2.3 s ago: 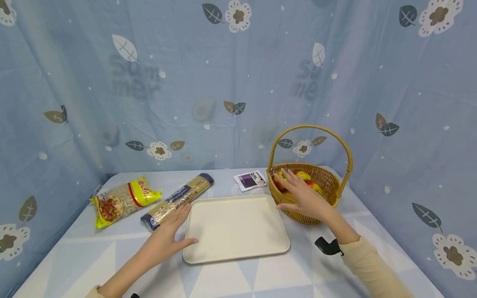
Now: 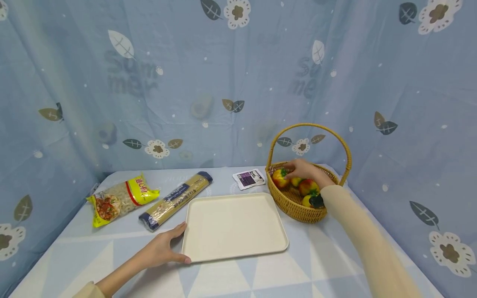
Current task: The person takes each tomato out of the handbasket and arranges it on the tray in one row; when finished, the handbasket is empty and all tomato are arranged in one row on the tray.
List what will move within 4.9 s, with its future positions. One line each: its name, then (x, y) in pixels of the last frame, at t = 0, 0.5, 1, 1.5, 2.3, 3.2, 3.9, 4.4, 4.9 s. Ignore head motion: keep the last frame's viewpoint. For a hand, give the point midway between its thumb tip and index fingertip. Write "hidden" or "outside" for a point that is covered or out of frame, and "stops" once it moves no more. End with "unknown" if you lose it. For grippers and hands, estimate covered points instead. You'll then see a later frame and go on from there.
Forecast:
yellow-red tomato with green stem: (280, 178) (280, 178) (281, 177) (280, 177) (282, 177) (289, 176) (291, 178) (287, 178) (277, 185)
right hand: (281, 171) (281, 173) (279, 174) (277, 175) (280, 175) (288, 172) (289, 175) (285, 175) (275, 182)

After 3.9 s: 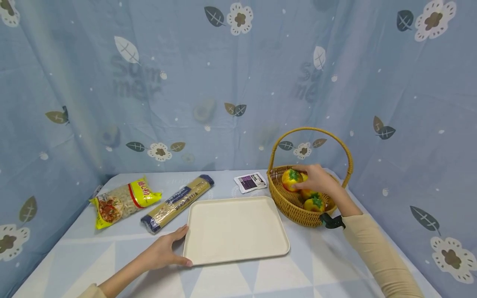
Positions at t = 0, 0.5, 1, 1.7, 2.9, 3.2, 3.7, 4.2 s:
yellow-red tomato with green stem: (292, 180) (288, 180) (279, 186) (257, 199) (231, 216) (226, 220) (219, 222) (211, 221)
right hand: (290, 177) (286, 177) (277, 184) (255, 196) (229, 213) (222, 218) (216, 219) (206, 219)

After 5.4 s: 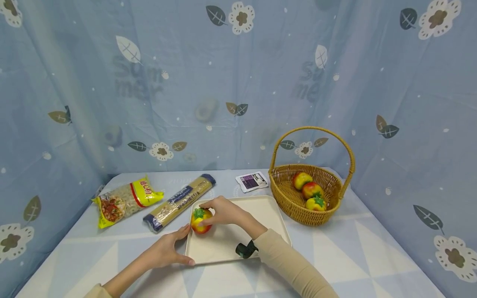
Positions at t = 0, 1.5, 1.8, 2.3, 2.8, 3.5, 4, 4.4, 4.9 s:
right hand: (197, 217) (202, 219) (205, 218) (214, 220) (223, 221) (235, 220) (248, 217) (260, 214) (279, 209)

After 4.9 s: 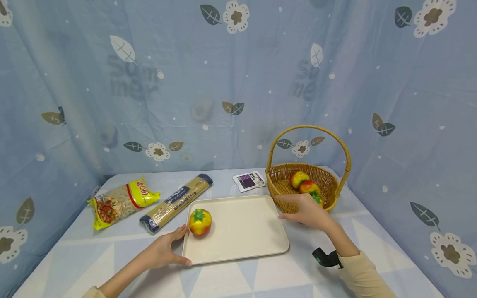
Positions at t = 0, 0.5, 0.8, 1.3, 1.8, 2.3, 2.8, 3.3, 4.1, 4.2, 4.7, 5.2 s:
right hand: (276, 208) (286, 203) (290, 202) (303, 198) (310, 199) (311, 201) (312, 202) (310, 203) (310, 201) (310, 200) (310, 196) (308, 193)

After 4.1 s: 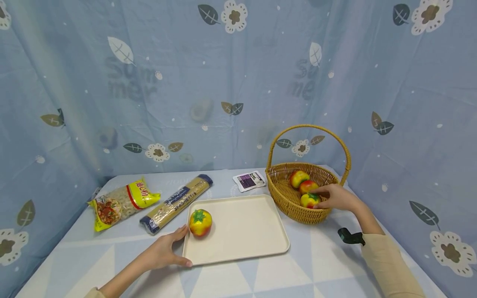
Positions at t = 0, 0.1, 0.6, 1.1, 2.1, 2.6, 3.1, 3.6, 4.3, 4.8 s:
yellow-red tomato with green stem: (311, 201) (311, 200) (309, 197) (307, 194) (294, 192) (283, 195) (274, 198) (266, 200) (253, 204) (244, 207)
right hand: (310, 200) (310, 200) (310, 196) (308, 193) (296, 191) (283, 195) (274, 197) (266, 198) (253, 202) (243, 206)

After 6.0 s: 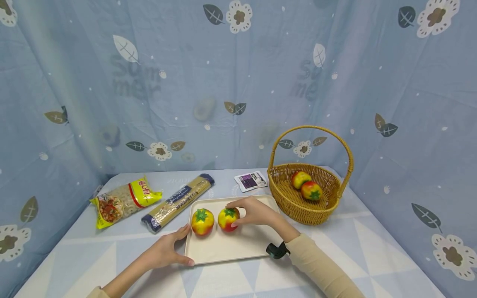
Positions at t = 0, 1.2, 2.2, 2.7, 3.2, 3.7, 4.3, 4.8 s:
right hand: (227, 217) (223, 217) (224, 214) (227, 213) (235, 212) (246, 213) (262, 209) (275, 205)

